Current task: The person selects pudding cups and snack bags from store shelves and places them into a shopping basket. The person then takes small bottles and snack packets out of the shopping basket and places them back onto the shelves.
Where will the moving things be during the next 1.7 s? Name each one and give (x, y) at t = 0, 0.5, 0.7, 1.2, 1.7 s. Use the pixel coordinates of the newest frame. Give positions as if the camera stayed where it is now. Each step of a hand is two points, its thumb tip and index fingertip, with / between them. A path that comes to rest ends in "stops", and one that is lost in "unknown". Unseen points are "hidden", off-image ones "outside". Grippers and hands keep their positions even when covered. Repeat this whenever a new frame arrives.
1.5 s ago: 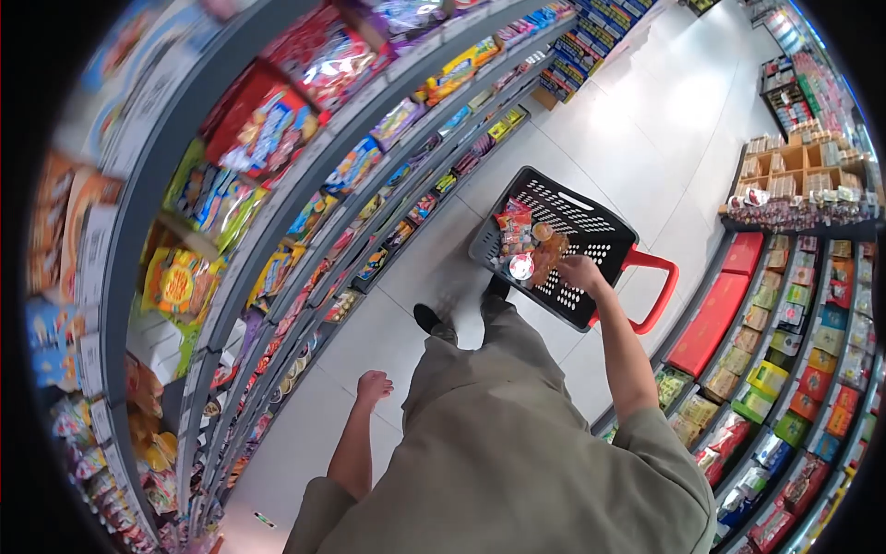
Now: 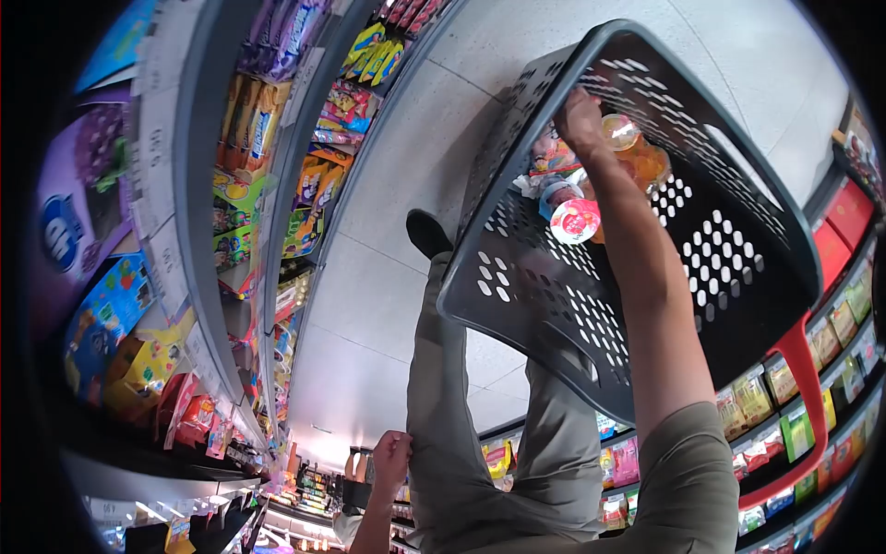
pink-red candy packet: (554, 150) (649, 413) outside hidden outside
left hand: (406, 437)/(409, 441) (440, 548)/(415, 530) unknown
right hand: (559, 100)/(560, 97) (670, 427)/(662, 411) outside unknown

